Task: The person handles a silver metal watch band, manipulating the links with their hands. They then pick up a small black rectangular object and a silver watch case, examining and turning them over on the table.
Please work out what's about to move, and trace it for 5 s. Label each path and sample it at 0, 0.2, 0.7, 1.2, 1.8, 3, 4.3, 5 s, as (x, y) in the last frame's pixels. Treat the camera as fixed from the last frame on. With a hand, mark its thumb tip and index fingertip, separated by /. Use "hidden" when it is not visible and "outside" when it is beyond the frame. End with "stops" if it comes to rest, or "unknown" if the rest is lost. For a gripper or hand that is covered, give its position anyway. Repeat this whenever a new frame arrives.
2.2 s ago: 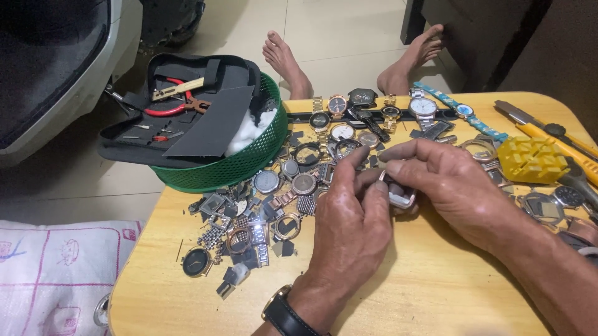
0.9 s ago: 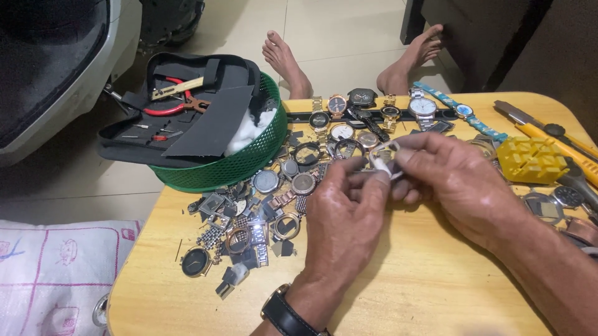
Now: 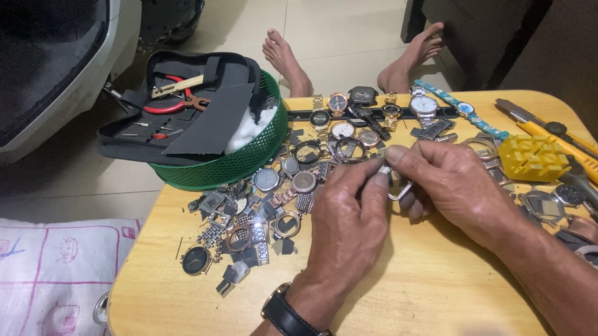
silver rectangular watch case: (396, 183) (394, 181) (397, 187) (396, 185) (402, 183) (389, 174) (391, 179) (381, 170)
left hand: (381, 182)/(383, 163) (379, 182)/(383, 161) (385, 184)/(392, 161) (382, 186)/(389, 162) (382, 181)/(374, 153) (381, 176)/(387, 151) (377, 166)/(385, 167) (370, 168)/(376, 147)
right hand: (399, 158)/(408, 182) (401, 161)/(395, 179) (395, 165)/(399, 183) (395, 166)/(404, 186) (403, 157)/(395, 178) (398, 161)/(395, 178) (398, 156)/(400, 180) (396, 159)/(394, 167)

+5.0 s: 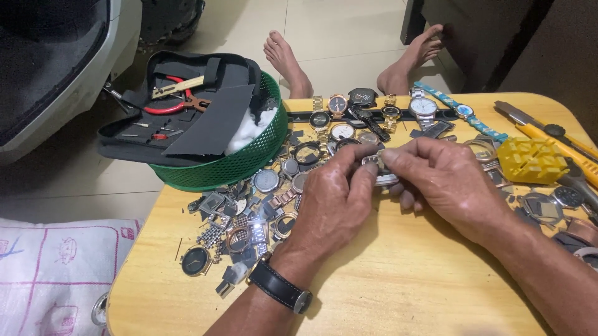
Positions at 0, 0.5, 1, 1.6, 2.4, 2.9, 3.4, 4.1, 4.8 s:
silver rectangular watch case: (380, 172) (381, 172) (385, 172) (379, 163) (394, 174) (386, 173) (382, 168) (382, 175) (386, 184)
small black sandpaper piece: hidden (382, 165) (385, 164) (384, 162) hidden hidden (386, 163) (396, 166) (386, 174)
left hand: (369, 170)/(375, 148) (365, 166)/(370, 150) (369, 166)/(374, 151) (384, 178)/(374, 138) (396, 188)/(384, 138) (373, 168)/(381, 150) (366, 164)/(374, 142) (367, 165)/(379, 151) (369, 169)/(372, 137)
right hand: (395, 160)/(393, 169) (398, 161)/(390, 165) (400, 154)/(395, 163) (401, 167)/(392, 159) (401, 155)/(403, 166) (396, 163)/(397, 180) (401, 158)/(396, 175) (409, 157)/(408, 142) (398, 173)/(387, 172)

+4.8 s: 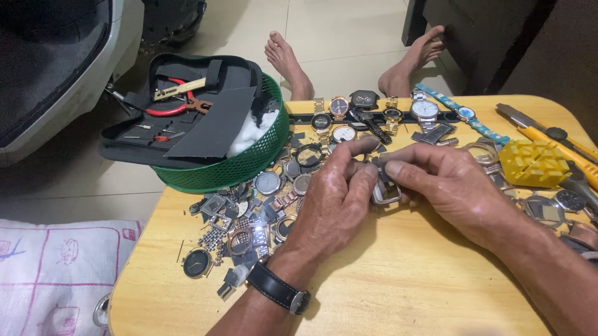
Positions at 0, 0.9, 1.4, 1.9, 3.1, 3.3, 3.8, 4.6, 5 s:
silver rectangular watch case: (385, 186) (387, 172) (380, 166) (393, 166) (390, 179) (386, 179) (385, 178) (379, 171) (380, 174)
left hand: (368, 172)/(372, 139) (394, 187)/(381, 149) (387, 179)/(373, 142) (391, 179)/(381, 150) (388, 187)/(388, 152) (375, 180)/(374, 146) (374, 171)/(380, 165) (372, 171)/(375, 150) (372, 171)/(376, 156)
right hand: (397, 175)/(387, 174) (406, 166)/(393, 160) (408, 167)/(396, 139) (415, 158)/(402, 137) (404, 159)/(398, 163) (400, 162)/(398, 182) (399, 164)/(398, 181) (399, 165)/(398, 178) (396, 172)/(393, 179)

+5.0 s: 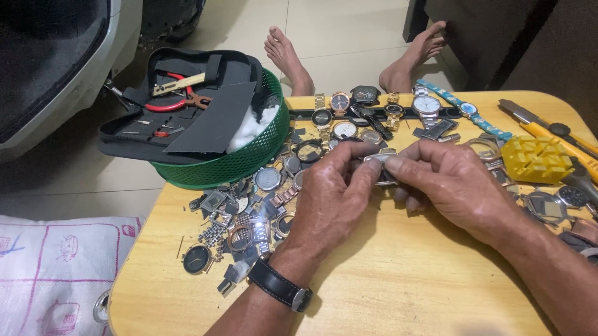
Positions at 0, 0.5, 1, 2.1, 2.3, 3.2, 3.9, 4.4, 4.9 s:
silver rectangular watch case: (382, 170) (380, 168) (379, 168) (395, 179) (395, 176) (398, 187) (403, 183) (391, 178) (387, 179)
left hand: (374, 167)/(378, 152) (370, 165)/(374, 150) (368, 167)/(373, 150) (381, 172)/(379, 136) (380, 184)/(373, 130) (376, 179)/(375, 130) (381, 175)/(380, 134) (377, 168)/(386, 158) (372, 167)/(383, 161)
right hand: (398, 168)/(395, 175) (401, 171)/(393, 176) (395, 171)/(391, 175) (401, 159)/(396, 166) (401, 162)/(400, 172) (395, 168)/(399, 177) (406, 157)/(406, 164) (404, 168)/(401, 165) (404, 173)/(397, 165)

